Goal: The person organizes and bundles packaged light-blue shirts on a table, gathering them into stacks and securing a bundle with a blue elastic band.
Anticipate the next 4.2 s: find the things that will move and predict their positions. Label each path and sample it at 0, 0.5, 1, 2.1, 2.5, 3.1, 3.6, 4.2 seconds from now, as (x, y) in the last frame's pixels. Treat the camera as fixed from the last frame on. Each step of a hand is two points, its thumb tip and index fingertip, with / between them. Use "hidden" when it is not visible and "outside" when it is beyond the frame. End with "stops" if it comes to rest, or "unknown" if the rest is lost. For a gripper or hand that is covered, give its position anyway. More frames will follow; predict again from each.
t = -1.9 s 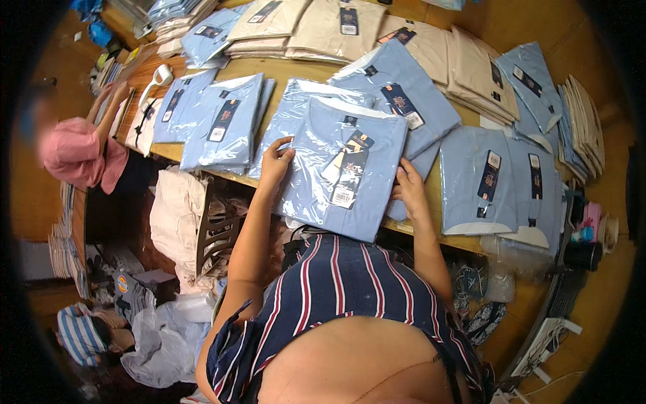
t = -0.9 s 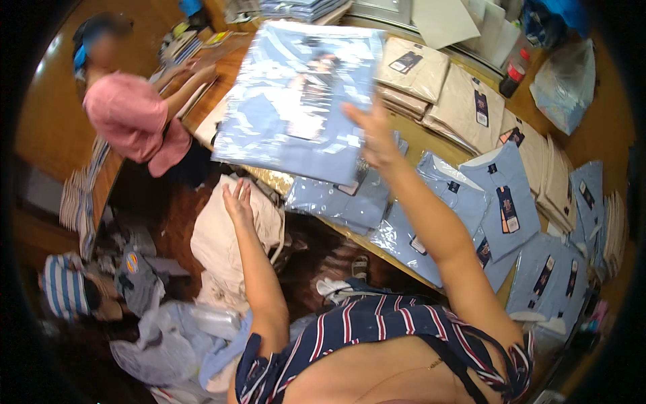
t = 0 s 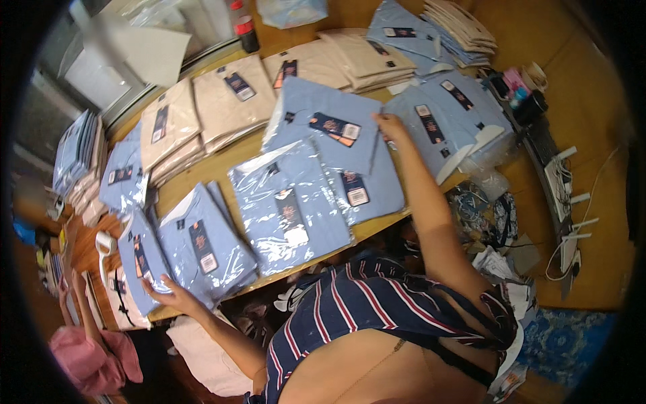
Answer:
packaged light-blue shirt: (325, 126) (329, 88) (420, 37) (427, 70) (427, 70) (427, 70) (421, 69) (349, 168)
packaged light-blue shirt: (365, 190) (365, 190) (365, 190) (299, 150) (295, 189) (277, 172) stops
left hand: (161, 275)/(143, 280) (283, 219)/(256, 207) (318, 248)/(296, 229) (269, 277)/(254, 276) (344, 241)/(338, 213) (350, 208)/(345, 184) (412, 152)/(393, 137) (349, 211)/(323, 194)
right hand: (371, 118)/(378, 121) (372, 60)/(380, 50) (423, 52)/(421, 45) (357, 136)/(354, 114) (324, 184)/(327, 168) (464, 130)/(469, 123) (448, 85)/(455, 83) (422, 54)/(432, 56)

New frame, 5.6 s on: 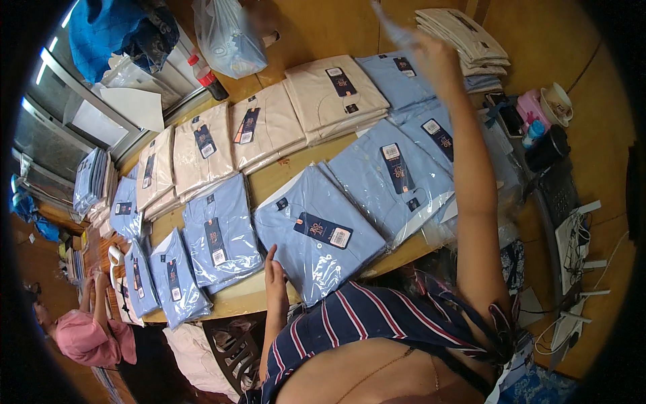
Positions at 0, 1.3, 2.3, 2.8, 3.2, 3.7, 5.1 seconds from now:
packaged light-blue shirt: (399, 79) (324, 227) (320, 244) hidden hidden hidden hidden
packaged light-blue shirt: hidden (408, 86) (292, 166) (314, 241) hidden hidden hidden
stack of packaged light-blue shirts: hidden hidden hidden (317, 242) (315, 248) (326, 262) (325, 247)
left hand: (275, 260)/(274, 248) (263, 259)/(269, 249) (253, 251)/(273, 239) (282, 254)/(267, 243) (285, 255)/(251, 235) (277, 293)/(272, 281) (292, 179)/(292, 179)
right hand: (410, 44)/(404, 30) (334, 119)/(309, 121) (354, 235)/(333, 210) (366, 224)/(367, 207) (338, 223)/(338, 206) (360, 262)/(360, 225) (295, 171)/(307, 167)

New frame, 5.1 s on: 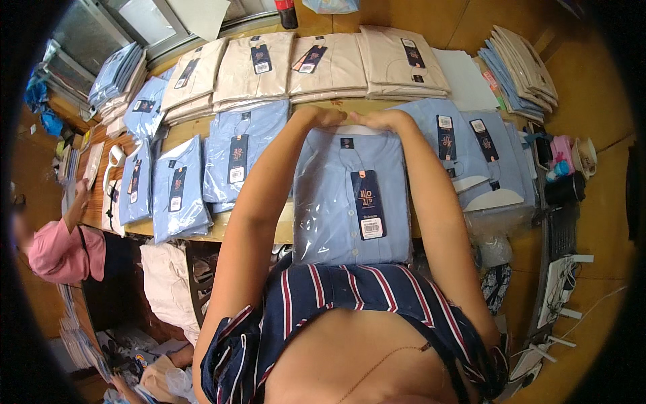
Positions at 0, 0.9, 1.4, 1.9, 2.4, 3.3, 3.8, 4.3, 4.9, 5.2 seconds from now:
stack of packaged light-blue shirts: (353, 197) (352, 183) (358, 184) (355, 187) (358, 183) (356, 185) (356, 185) (357, 183) (360, 183) (363, 186)
blue elastic band: hidden hidden hidden (534, 132) (536, 145) (505, 75) (357, 109) (390, 123) (425, 140) (392, 148)
left hand: (341, 123)/(338, 124) (341, 125)/(329, 136) (338, 121)/(326, 135) (334, 125)/(322, 136) (329, 118)/(320, 121) (460, 85)/(457, 74) (295, 122)/(293, 132) (302, 120)/(307, 127) (306, 138)/(318, 143) (310, 150)/(325, 157)
right hand: (351, 115)/(358, 117) (354, 122)/(357, 131) (348, 125)/(358, 136) (348, 124)/(353, 129) (530, 144)/(533, 149) (475, 79)/(470, 66) (408, 110)/(405, 117) (381, 113)/(378, 118) (414, 129)/(403, 129) (410, 149)/(401, 150)

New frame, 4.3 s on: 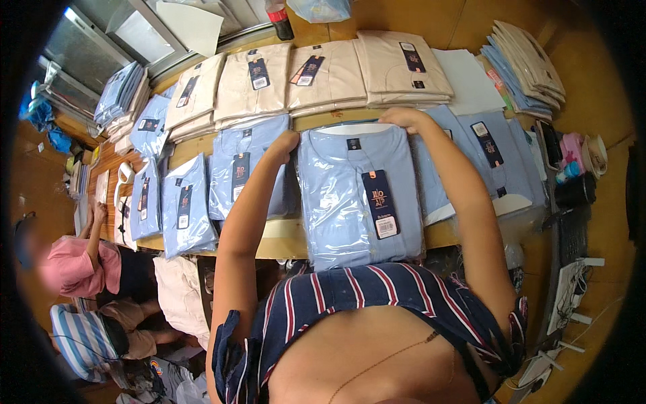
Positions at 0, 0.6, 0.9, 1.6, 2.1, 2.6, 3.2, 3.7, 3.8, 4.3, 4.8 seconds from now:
stack of packaged light-blue shirts: (360, 194) (361, 197) (363, 200) (359, 216) (359, 216) (359, 216) (359, 216) (359, 216) (359, 216) (359, 216) (337, 208)
blue elastic band: (386, 135) (424, 149) (389, 162) (279, 204) (278, 190) (337, 210) (340, 209) (411, 216) (403, 212) (368, 205) (329, 201)
left hand: (301, 133)/(307, 140) (305, 153)/(318, 157) (310, 165)/(325, 171) (263, 208)/(276, 203) (261, 164)/(265, 158) (393, 202)/(397, 195) (395, 218)/(379, 217) (385, 221)/(392, 217) (384, 220)/(390, 215) (328, 203)/(339, 202) (234, 183)/(250, 204)
right hand: (380, 121)/(377, 126) (414, 136)/(403, 136) (411, 157)/(402, 158) (449, 182)/(446, 183) (388, 173)/(390, 172) (409, 212)/(411, 211) (414, 214)/(414, 209) (404, 212)/(396, 198) (398, 208)/(388, 194) (417, 196)/(414, 196) (385, 138)/(389, 165)

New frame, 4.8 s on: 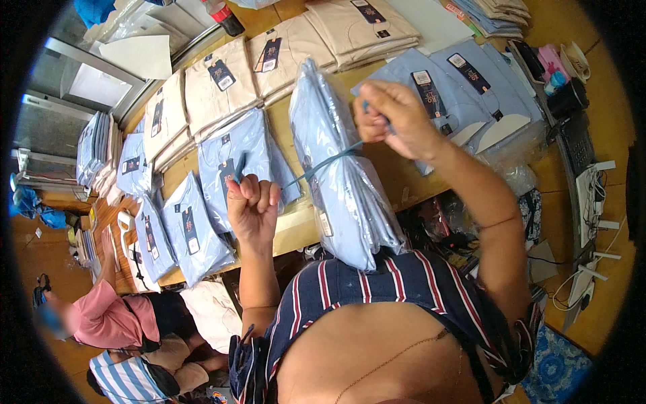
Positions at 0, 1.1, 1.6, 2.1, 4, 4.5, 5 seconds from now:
stack of packaged light-blue shirts: (341, 170) (323, 158) (329, 160) (332, 185) (341, 161) (291, 199) (288, 215)
blue elastic band: (331, 162) (309, 149) (331, 153) (295, 151) (328, 160) (286, 181) (279, 196)
left hand: (228, 183)/(251, 198) (311, 152)/(308, 157) (285, 181)/(286, 182) (314, 153)/(316, 152) (306, 167)/(301, 161) (266, 191)/(254, 197) (250, 218)/(243, 218)
right hand: (368, 84)/(381, 112) (333, 158)/(339, 156) (357, 73)/(355, 95) (296, 145)/(281, 134) (359, 131)/(328, 112) (264, 158)/(245, 159) (247, 178)/(233, 188)

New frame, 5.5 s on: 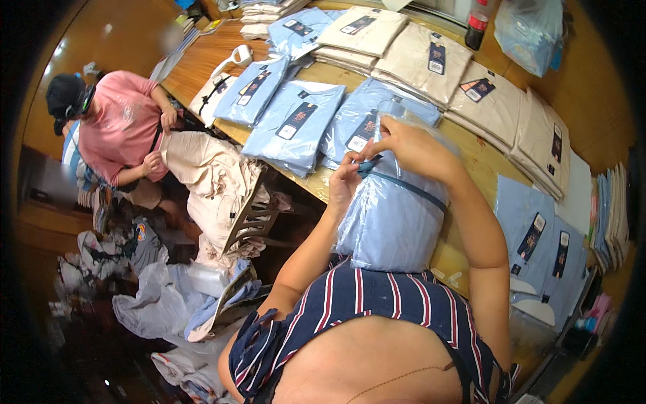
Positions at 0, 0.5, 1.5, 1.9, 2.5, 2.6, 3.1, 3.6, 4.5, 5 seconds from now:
stack of packaged light-blue shirts: (396, 200) (393, 201) (408, 198) (406, 203) (409, 199) (409, 198) (418, 215) (422, 211) (425, 205) (427, 207)
blue elastic band: (389, 177) (396, 179) (428, 207) stops
left hand: (357, 167)/(359, 160) (368, 170)/(370, 165) (366, 233)/(356, 199) (359, 250)/(346, 217) (362, 248)/(353, 236) (367, 242)/(357, 234) (355, 198)/(353, 182) (379, 207)/(379, 186) (374, 194)/(371, 180) (366, 179)/(363, 168)
right hand: (395, 152)/(375, 156) (391, 148)/(375, 151) (441, 145)/(435, 132) (426, 141)/(399, 133) (433, 119)/(432, 114) (437, 131)/(434, 122) (479, 202)/(481, 195) (475, 183)/(476, 185) (478, 182)/(479, 184) (483, 188)/(482, 190)

